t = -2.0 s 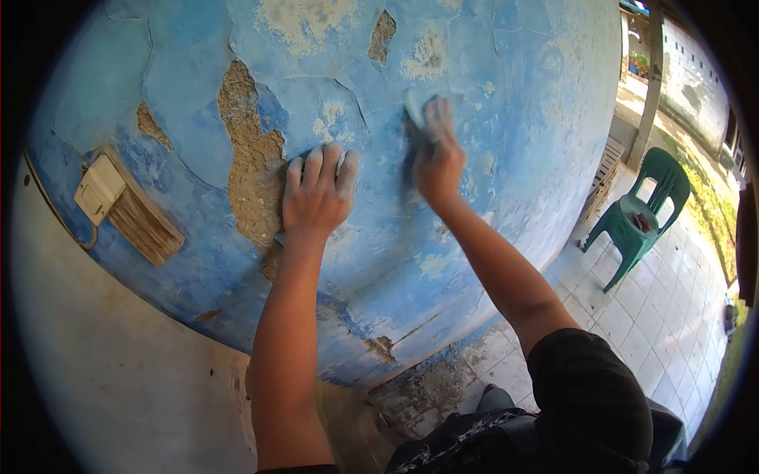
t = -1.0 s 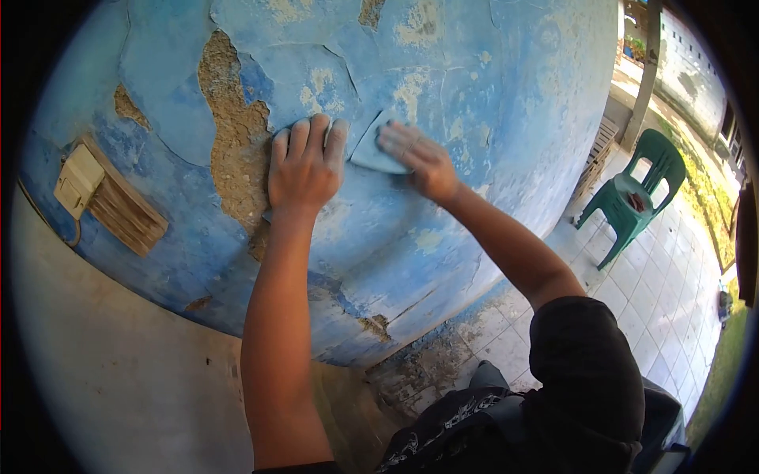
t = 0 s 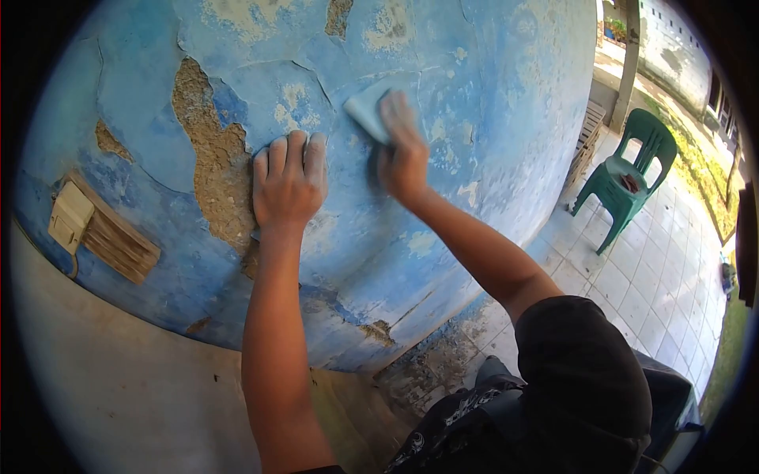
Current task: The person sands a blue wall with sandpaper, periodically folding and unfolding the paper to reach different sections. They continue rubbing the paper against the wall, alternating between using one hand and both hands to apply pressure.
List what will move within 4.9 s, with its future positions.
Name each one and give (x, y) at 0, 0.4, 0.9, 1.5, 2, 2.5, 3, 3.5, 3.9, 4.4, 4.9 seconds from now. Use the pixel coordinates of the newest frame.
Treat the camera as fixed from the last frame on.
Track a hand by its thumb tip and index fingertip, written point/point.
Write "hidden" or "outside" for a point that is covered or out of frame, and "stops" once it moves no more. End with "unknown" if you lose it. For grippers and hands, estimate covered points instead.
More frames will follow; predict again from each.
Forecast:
folded light blue sandpaper: (374, 110) (391, 98) (350, 147) (391, 113) (413, 73) (379, 78) (357, 151) (370, 170) (358, 153) (381, 147) (358, 112)
right hand: (398, 133)/(389, 101) (397, 122)/(398, 87) (376, 162)/(348, 138) (416, 121)/(394, 98) (417, 87)/(422, 54) (385, 110)/(385, 69) (380, 171)/(356, 143) (389, 177)/(368, 162) (374, 175)/(360, 146) (390, 165)/(382, 135) (350, 137)/(335, 97)

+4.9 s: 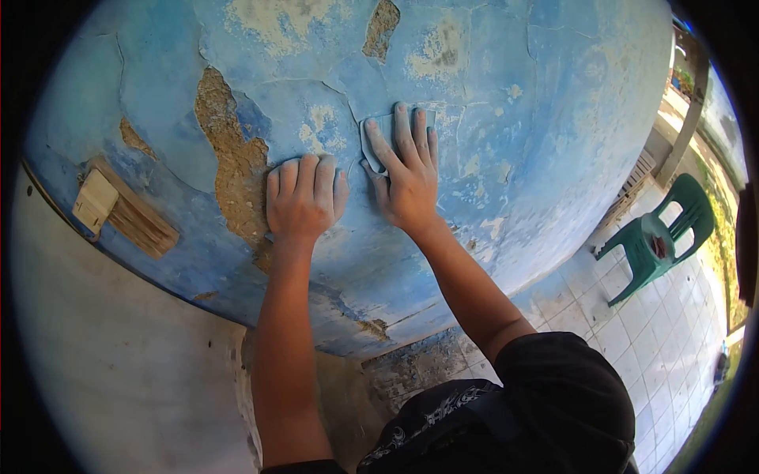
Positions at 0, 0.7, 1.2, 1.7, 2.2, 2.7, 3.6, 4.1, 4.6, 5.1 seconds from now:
folded light blue sandpaper: (389, 140) (422, 180) (461, 118) (386, 163) (415, 147) (476, 102) (384, 141) (395, 177) (458, 139) (470, 121)
left hand: (336, 168)/(326, 159) (339, 183)/(333, 167) (337, 198)/(330, 174) (332, 200)/(330, 176) (330, 210)/(332, 180) (330, 214)/(333, 183) (331, 214)/(335, 183) (332, 218)/(336, 186) stops
right hand: (377, 163)/(367, 122) (421, 186)/(426, 158) (454, 130)/(469, 103) (390, 179)/(380, 149) (416, 166)/(409, 132) (460, 114)/(481, 85) (389, 162)/(382, 128) (402, 192)/(397, 164) (453, 153)/(463, 126) (416, 152)/(423, 120)

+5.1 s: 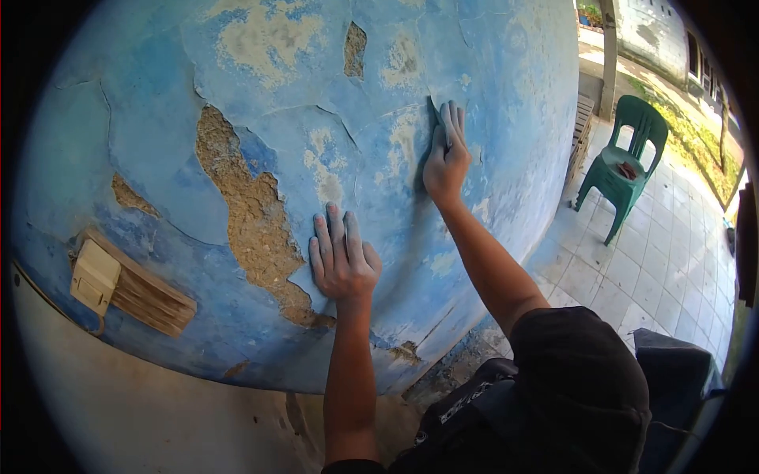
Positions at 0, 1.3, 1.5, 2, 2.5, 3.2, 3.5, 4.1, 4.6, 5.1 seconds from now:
folded light blue sandpaper: (440, 115) (373, 158) (445, 113) (408, 126) (373, 158) (432, 106) (440, 100) (407, 126) (392, 125) (376, 181)
right hand: (402, 158)/(401, 126) (383, 176)/(373, 146) (444, 128)/(448, 100) (403, 146)/(408, 113) (384, 176)/(375, 142) (426, 129)/(434, 99) (439, 118)/(440, 91) (407, 150)/(402, 118) (390, 151)/(373, 118) (386, 189)/(365, 171)

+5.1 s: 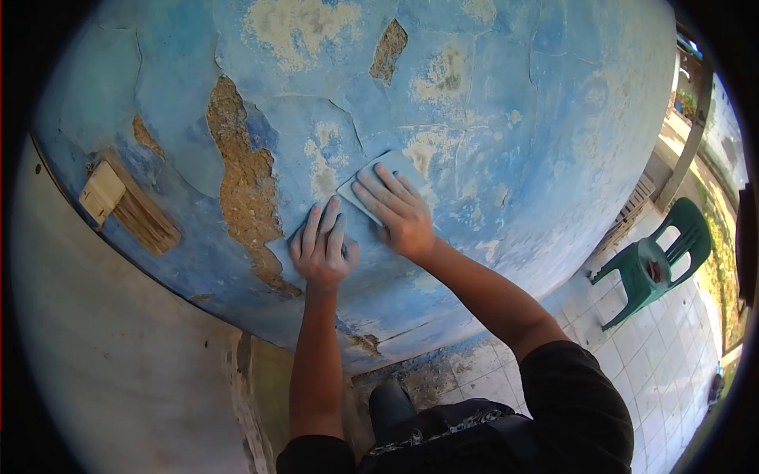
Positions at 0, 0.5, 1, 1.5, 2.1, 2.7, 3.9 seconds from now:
folded light blue sandpaper: (377, 187) (394, 132) (388, 155) (385, 183) (439, 141) (356, 181) (407, 127)
right hand: (386, 198)/(368, 175) (391, 164)/(361, 127) (395, 178)/(381, 143) (399, 201)/(375, 178) (426, 164)/(421, 129) (361, 208)/(343, 177) (395, 145)/(403, 113)

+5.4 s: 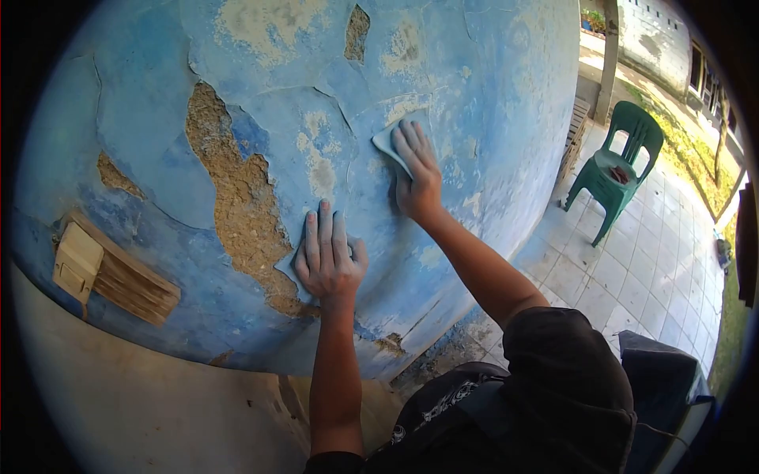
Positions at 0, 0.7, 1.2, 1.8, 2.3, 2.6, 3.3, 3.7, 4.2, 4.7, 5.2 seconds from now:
folded light blue sandpaper: (397, 142) (378, 168) (412, 119) (368, 163) (382, 156) (412, 91) (375, 120) (369, 145) (404, 207) (469, 268) (498, 263)
light blue sandpaper sheet: (295, 271) (293, 271) (290, 267) (289, 267) (288, 269) (287, 267) (289, 268) (290, 265) (300, 273) (440, 279) (462, 260)
left hand: (338, 232)/(335, 213) (347, 207)/(329, 162) (345, 191)/(326, 147) (343, 191)/(326, 150) (341, 193)/(326, 152) (342, 192)/(326, 153) (335, 191)/(326, 159) (331, 197)/(330, 174) (337, 209)/(338, 187) (456, 272)/(451, 268) (488, 275)/(474, 242)
right hand: (399, 159)/(394, 131) (386, 186)/(369, 164) (419, 135)/(415, 106) (378, 175)/(368, 146) (398, 168)/(390, 137) (398, 116)/(405, 83) (380, 150)/(365, 118) (385, 163)/(364, 136) (419, 230)/(408, 210) (481, 257)/(467, 251) (506, 243)/(494, 231)

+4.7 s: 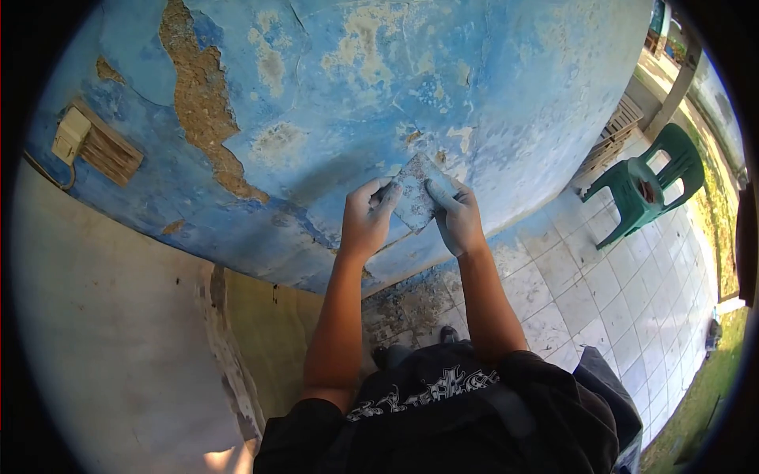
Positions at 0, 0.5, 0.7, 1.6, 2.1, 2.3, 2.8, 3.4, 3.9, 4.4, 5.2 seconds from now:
folded light blue sandpaper: (417, 192) (455, 199) (460, 190) (458, 182) hidden hidden hidden hidden hidden hidden hidden
light blue sandpaper sheet: (382, 193) (411, 180) (408, 180) (394, 175) (379, 161) (370, 150) (359, 157) (377, 39) (365, 21) (337, 37) (336, 75)
left hand: (398, 190)/(399, 186) (438, 207)/(429, 165) (458, 209)/(455, 177) (405, 180)/(398, 177) (368, 175)/(375, 146) (349, 168)/(364, 141) (333, 156)/(351, 148) (293, 93)/(311, 66) (254, 27)/outside (285, 2)/outside outside
right hand: (433, 184)/(422, 174) (469, 180)/(462, 164) (473, 176)/(463, 165) (436, 178)/(442, 170) (368, 161)/(365, 143) (392, 139)/(374, 124) (391, 139)/(354, 127) (371, 47)/(373, 23) (367, 45)/(361, 14) (338, 58)/(327, 30) (341, 93)/(323, 64)

